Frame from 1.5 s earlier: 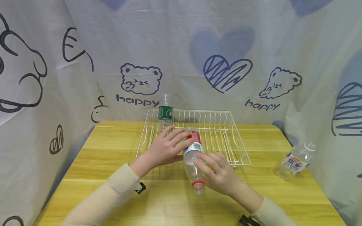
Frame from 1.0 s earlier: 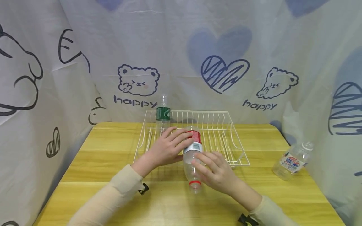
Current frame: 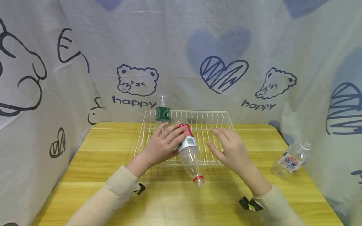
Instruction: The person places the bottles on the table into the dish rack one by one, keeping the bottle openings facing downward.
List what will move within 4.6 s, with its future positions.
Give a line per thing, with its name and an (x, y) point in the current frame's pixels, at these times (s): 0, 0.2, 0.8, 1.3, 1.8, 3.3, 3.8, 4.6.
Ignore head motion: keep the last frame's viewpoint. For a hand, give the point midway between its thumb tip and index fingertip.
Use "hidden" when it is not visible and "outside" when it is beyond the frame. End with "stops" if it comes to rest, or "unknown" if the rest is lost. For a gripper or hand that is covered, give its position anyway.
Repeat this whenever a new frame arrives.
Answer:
clear plastic bottle with red label: (188, 148) (189, 146) (192, 144) (192, 142) (198, 134) (193, 111) (191, 103) (187, 111)
left hand: (182, 141) (183, 139) (184, 137) (182, 137) (163, 136) unknown
right hand: (205, 136) (201, 138) (192, 145) (193, 143) (199, 136) (193, 116) (190, 108) (185, 115)

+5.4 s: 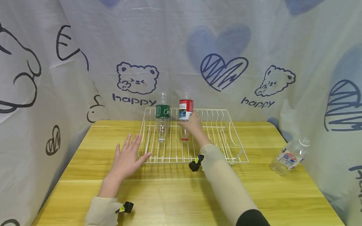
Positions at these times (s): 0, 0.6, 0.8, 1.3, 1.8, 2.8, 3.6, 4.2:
right hand: (184, 118) (183, 119) (183, 118) (184, 116) (186, 108) (220, 105) (285, 121) (303, 138)

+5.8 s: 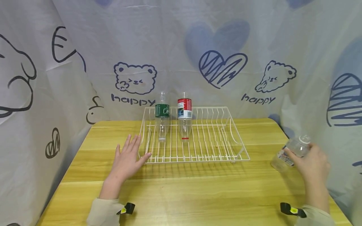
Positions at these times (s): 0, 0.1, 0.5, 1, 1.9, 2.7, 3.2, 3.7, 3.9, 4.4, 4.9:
clear plastic bottle with blue and white label: (290, 154) (290, 154) (287, 148) (279, 143) (250, 133) (218, 138) (204, 148) (197, 155) (194, 157) stops
right hand: (291, 146) (290, 145) (284, 142) (275, 136) (246, 131) (215, 143) (203, 158) (197, 165) (195, 166) (192, 166) (190, 165)

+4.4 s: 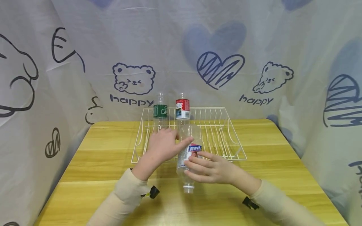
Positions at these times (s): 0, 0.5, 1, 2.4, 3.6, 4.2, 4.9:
clear plastic bottle with blue and white label: (190, 156) (190, 156) (188, 154) (190, 153) (196, 153) (206, 146) (214, 136)
left hand: (184, 138) (186, 140) (187, 139) (186, 138) (187, 140) (171, 135) (145, 135)
right hand: (188, 166) (187, 165) (187, 165) (195, 141) (194, 139) (204, 134) (212, 129)

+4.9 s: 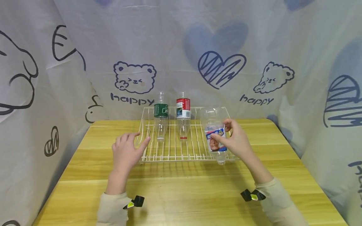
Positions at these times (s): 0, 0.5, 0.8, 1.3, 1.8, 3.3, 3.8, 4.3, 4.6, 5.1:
clear plastic bottle with blue and white label: (215, 136) (220, 124) (218, 115) (216, 107) (212, 108) (207, 118) stops
right hand: (213, 129) (218, 117) (217, 109) (214, 103) (210, 104) (206, 115) (207, 114) (205, 115) (203, 116) (205, 114)

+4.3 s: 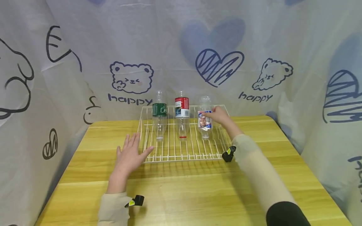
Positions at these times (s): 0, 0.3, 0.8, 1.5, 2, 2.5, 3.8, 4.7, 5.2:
right hand: (204, 114) (202, 115) (204, 112) (206, 109) (206, 107) (205, 108) (205, 111) (206, 107) (206, 114)

